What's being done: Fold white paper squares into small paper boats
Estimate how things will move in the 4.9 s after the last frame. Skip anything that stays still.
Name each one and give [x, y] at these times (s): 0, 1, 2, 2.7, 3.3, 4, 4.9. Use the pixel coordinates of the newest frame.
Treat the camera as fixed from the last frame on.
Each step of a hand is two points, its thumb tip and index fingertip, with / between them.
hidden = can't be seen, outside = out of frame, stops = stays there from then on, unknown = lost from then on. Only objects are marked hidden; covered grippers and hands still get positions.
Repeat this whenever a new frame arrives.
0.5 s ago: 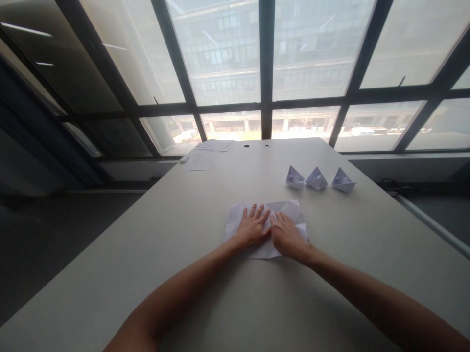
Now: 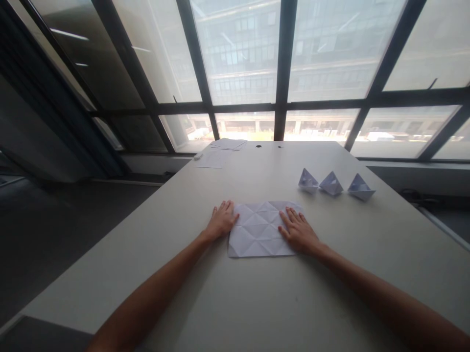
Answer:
white paper boat / creased sheet: [262, 230] [227, 223] [219, 222] stops
white paper boat / creased sheet: [308, 182] [306, 185] [306, 182] [288, 192] [300, 200] [288, 219] [285, 214]
left hand: [237, 213]/[235, 201] [230, 223]/[228, 209] [270, 193]/[273, 190] [284, 204]/[281, 205] [285, 199]/[282, 201] [293, 202]/[289, 202] [279, 190]/[282, 198]
right hand: [280, 228]/[281, 212] [312, 191]/[311, 181] [304, 188]/[303, 185] [297, 204]/[294, 206] [315, 194]/[310, 190] [291, 207]/[291, 213] [292, 205]/[293, 214]

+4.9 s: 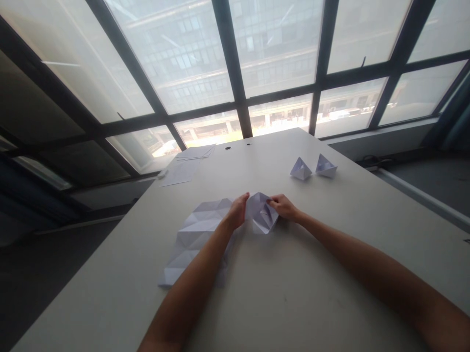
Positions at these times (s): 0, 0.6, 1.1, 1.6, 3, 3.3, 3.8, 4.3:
white paper boat / creased sheet: [262, 212] [261, 212] [262, 210] [261, 207] [262, 185] [258, 189] [234, 248] [204, 242]
left hand: [250, 191]/[257, 196] [259, 199]/[261, 204] [257, 198]/[260, 202] [245, 192]/[248, 192] [244, 191]/[243, 192] [231, 194]/[231, 193] [205, 247]/[207, 238] [172, 268]/[171, 251]
right hand: [267, 201]/[270, 209] [264, 202]/[267, 200] [273, 192]/[272, 195] [280, 185]/[278, 187] [284, 183]/[284, 191] [284, 182]/[283, 189] [261, 210]/[260, 214] [228, 194]/[225, 195]

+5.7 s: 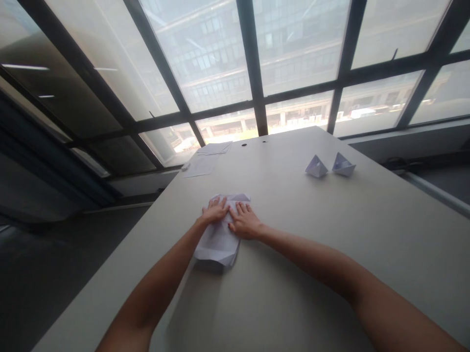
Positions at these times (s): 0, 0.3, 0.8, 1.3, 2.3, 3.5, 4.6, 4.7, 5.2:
white paper boat / creased sheet: [221, 233] [222, 231] [219, 218] stops
white paper boat / creased sheet: [316, 167] [316, 167] [316, 167] [312, 167] [277, 207] [289, 193] [279, 204] stops
right hand: [228, 225]/[231, 208] [222, 239]/[224, 222] [265, 217]/[260, 218] [310, 179]/[310, 178] [281, 198]/[279, 194] [299, 187]/[295, 187] [290, 199]/[290, 201] [290, 197]/[288, 197] [289, 193]/[289, 198]

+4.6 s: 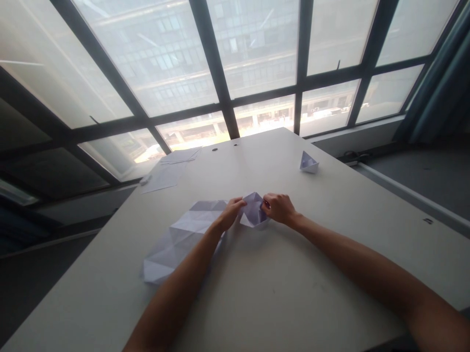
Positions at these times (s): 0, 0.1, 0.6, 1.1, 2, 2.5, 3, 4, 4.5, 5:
white paper boat / creased sheet: [254, 210] [255, 210] [257, 210] [256, 200] [248, 196] [252, 194] [256, 192] [255, 194] [250, 195] [250, 184]
left hand: [250, 202]/[254, 204] [249, 199]/[252, 206] [250, 200]/[253, 207] [241, 195]/[246, 199] [236, 194]/[240, 200] [239, 195]/[242, 204] [236, 194]/[242, 199] [242, 197]/[246, 204] [240, 196]/[242, 204] [229, 193]/[234, 198]
right hand: [265, 203]/[265, 205] [264, 201]/[263, 201] [263, 198]/[264, 202] [281, 184]/[280, 188] [264, 198]/[266, 195] [268, 196]/[269, 196] [275, 190]/[274, 193] [270, 192]/[272, 193] [264, 212]/[264, 214] [282, 184]/[280, 186]

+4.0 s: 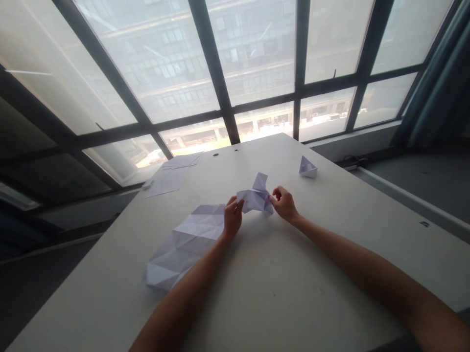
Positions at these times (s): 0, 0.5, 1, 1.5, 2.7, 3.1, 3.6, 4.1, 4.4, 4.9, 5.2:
white paper boat / creased sheet: [256, 198] [246, 199] [245, 189] [254, 199] [263, 196] [265, 197] [257, 218] [228, 229] [175, 236] [167, 260] [163, 260]
left hand: [244, 200]/[247, 207] [241, 199]/[243, 208] [231, 197]/[236, 201] [237, 198]/[241, 201] [253, 211]/[250, 204] [234, 203]/[234, 194] [232, 199]/[230, 198] [219, 205]/[221, 192] [167, 232]/[176, 218] [154, 284]/[175, 265] [148, 272]/[159, 259]
right hand: [270, 196]/[273, 196] [264, 215]/[265, 217] [281, 188]/[280, 190] [273, 194]/[279, 187] [287, 182]/[289, 189] [290, 180]/[291, 185] [277, 192]/[276, 195] [272, 191]/[270, 187] [240, 188]/[239, 186] [191, 226]/[194, 216] [180, 256]/[187, 234]

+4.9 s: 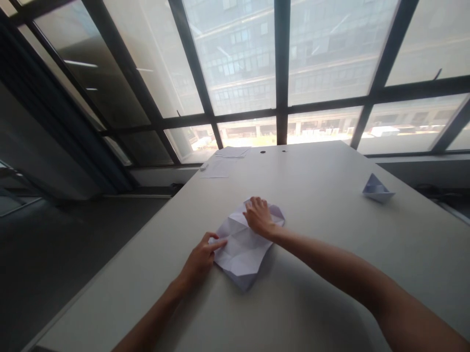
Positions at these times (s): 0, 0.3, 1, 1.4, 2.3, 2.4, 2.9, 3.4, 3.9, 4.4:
white paper boat / creased sheet: [246, 241] [242, 239] [264, 242] [278, 246] stops
white paper boat: [377, 190] [377, 190] [377, 190] [379, 186] [305, 212] [307, 215] [320, 224] [318, 219] stops
left hand: [212, 252]/[228, 242] [211, 241]/[218, 233] [276, 205]/[275, 210] [294, 211]/[295, 212] [309, 204]/[307, 201] [309, 204]/[310, 205] [321, 214]/[324, 214] [319, 212]/[318, 216] [318, 212]/[319, 217] [314, 211]/[316, 215]
right hand: [246, 212]/[248, 204] [234, 237]/[240, 218] [264, 268]/[260, 267] [390, 195]/[397, 185] [317, 228]/[319, 231] [328, 213]/[323, 225] [330, 210]/[326, 215] [338, 207]/[335, 211] [342, 208]/[340, 215] [345, 206]/[346, 204]

